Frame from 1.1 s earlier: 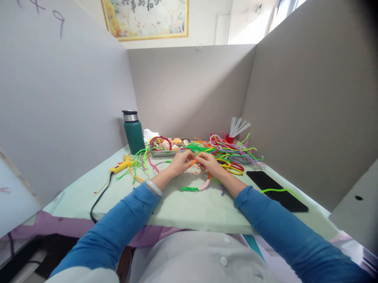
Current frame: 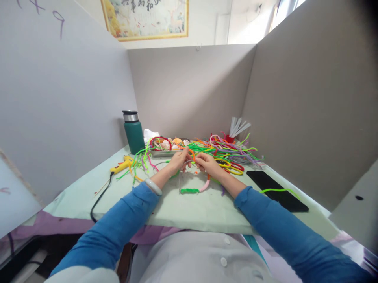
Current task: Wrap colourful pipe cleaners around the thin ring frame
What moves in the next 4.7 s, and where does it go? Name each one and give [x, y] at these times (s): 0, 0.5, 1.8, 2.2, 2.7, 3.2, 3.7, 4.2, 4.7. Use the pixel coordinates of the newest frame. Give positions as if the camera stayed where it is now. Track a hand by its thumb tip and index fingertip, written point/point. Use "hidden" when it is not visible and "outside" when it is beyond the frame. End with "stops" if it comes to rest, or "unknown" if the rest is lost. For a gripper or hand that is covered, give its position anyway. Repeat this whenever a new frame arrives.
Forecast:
bright orange pipe cleaner: [193, 156] [185, 157] [187, 155] [191, 153] [197, 157] [195, 159] [195, 160] stops
left hand: [190, 147]/[193, 160] [195, 157]/[192, 163] [195, 157]/[188, 161] [194, 158]/[193, 159] stops

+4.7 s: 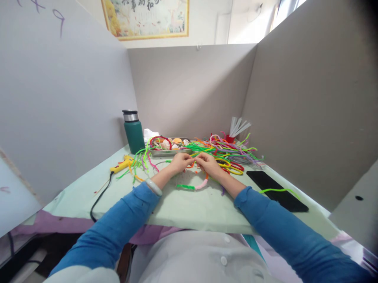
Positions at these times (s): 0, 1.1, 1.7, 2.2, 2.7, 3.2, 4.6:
thin ring frame with green and pink wrapping: [192, 175] [194, 175] [194, 176] [195, 175] [193, 177] [193, 178] [197, 168]
bright orange pipe cleaner: [194, 162] [194, 163] [193, 164] [191, 162] [187, 165] [186, 157] [195, 148]
left hand: [196, 160]/[193, 164] [195, 164]/[196, 165] [193, 162]/[194, 160] [195, 159]/[192, 162] [195, 159]/[190, 163] [194, 160]/[189, 163] [177, 175]/[173, 172]
right hand: [195, 158]/[197, 161] [196, 158]/[197, 160] [196, 159]/[196, 161] [196, 158]/[198, 163] [195, 161]/[196, 164] [194, 162]/[195, 165] [201, 152]/[203, 155]

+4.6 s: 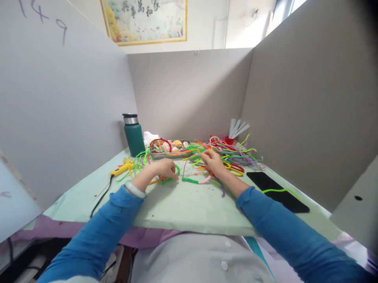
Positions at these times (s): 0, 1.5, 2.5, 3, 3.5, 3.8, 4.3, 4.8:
thin ring frame with green and pink wrapping: [197, 170] [195, 160] [194, 175] [193, 175] [194, 176] stops
bright orange pipe cleaner: [194, 150] [193, 140] [197, 160] [196, 161] [195, 161] [194, 161] [193, 163] [193, 165]
left hand: [177, 177]/[173, 175] [180, 148]/[179, 151] [193, 160]/[197, 157] [193, 159]/[196, 161] [192, 159]/[192, 163] [191, 159]/[193, 161] [194, 162]/[193, 165] [195, 161]/[193, 167]
right hand: [200, 154]/[202, 157] [202, 146]/[203, 151] [196, 155]/[200, 163] [196, 156]/[198, 164] [195, 157]/[196, 164] [195, 157]/[196, 164] [195, 158]/[197, 165] [195, 160]/[195, 166]

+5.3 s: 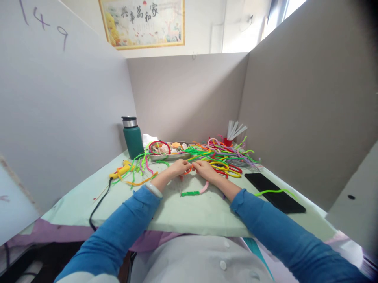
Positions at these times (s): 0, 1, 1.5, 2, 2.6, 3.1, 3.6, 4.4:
bright orange pipe cleaner: [191, 169] [189, 169] [188, 169] [190, 168] [186, 175] [185, 173] [186, 165] [187, 161]
left hand: [195, 166]/[191, 170] [194, 163]/[190, 169] [194, 161]/[190, 169] [192, 170]/[193, 170] [194, 166]/[191, 168] [194, 163]/[192, 170] [192, 156]/[193, 168] [193, 163]/[193, 169]

